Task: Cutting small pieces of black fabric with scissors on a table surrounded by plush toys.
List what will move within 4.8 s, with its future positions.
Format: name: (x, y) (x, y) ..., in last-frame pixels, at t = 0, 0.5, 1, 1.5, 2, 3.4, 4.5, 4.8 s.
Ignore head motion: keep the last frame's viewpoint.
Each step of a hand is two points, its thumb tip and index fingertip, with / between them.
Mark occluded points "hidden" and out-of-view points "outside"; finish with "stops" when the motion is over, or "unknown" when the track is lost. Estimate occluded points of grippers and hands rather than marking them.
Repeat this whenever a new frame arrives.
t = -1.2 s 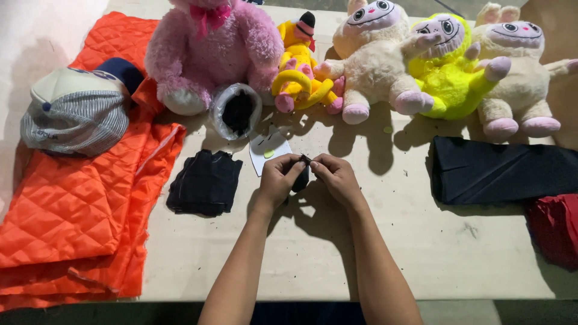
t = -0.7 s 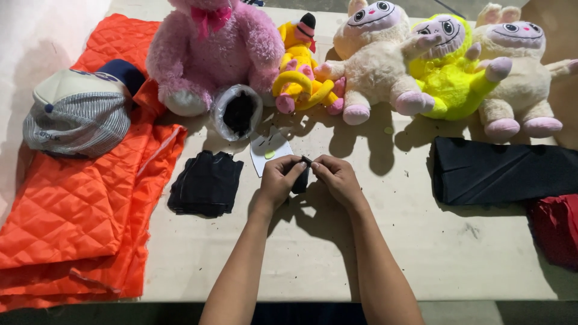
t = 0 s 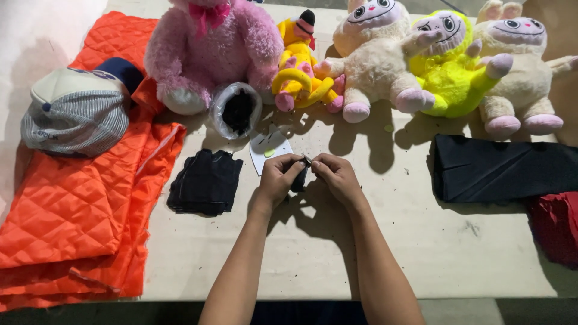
right hand: (314, 159)/(310, 169) (314, 160)/(309, 168) (315, 158)/(310, 169) (315, 158)/(311, 169) (312, 161)/(308, 169) (313, 161)/(308, 155) (312, 156)/(308, 170) (316, 155)/(310, 168)

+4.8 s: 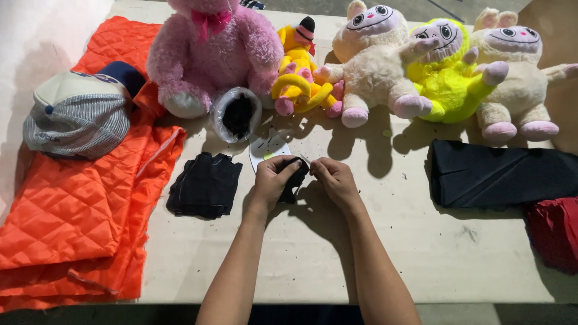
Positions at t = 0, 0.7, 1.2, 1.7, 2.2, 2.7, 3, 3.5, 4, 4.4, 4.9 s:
small black fabric piece: (294, 179) (305, 179) (299, 173) (292, 176) (295, 177) (296, 178) stops
small metal thread scissors: (309, 164) (320, 153) (315, 156) (309, 158) stops
left hand: (302, 162)/(302, 160) (305, 186)/(304, 174) (287, 151)/(294, 153) (304, 162)/(298, 159) (303, 163)/(296, 154) (304, 163)/(296, 153) (307, 166)/(298, 154) (309, 170)/(300, 155) stops
right hand: (315, 160)/(309, 172) (322, 154)/(318, 159) (318, 160)/(311, 156) (315, 161)/(306, 161) (310, 164)/(304, 166) stops

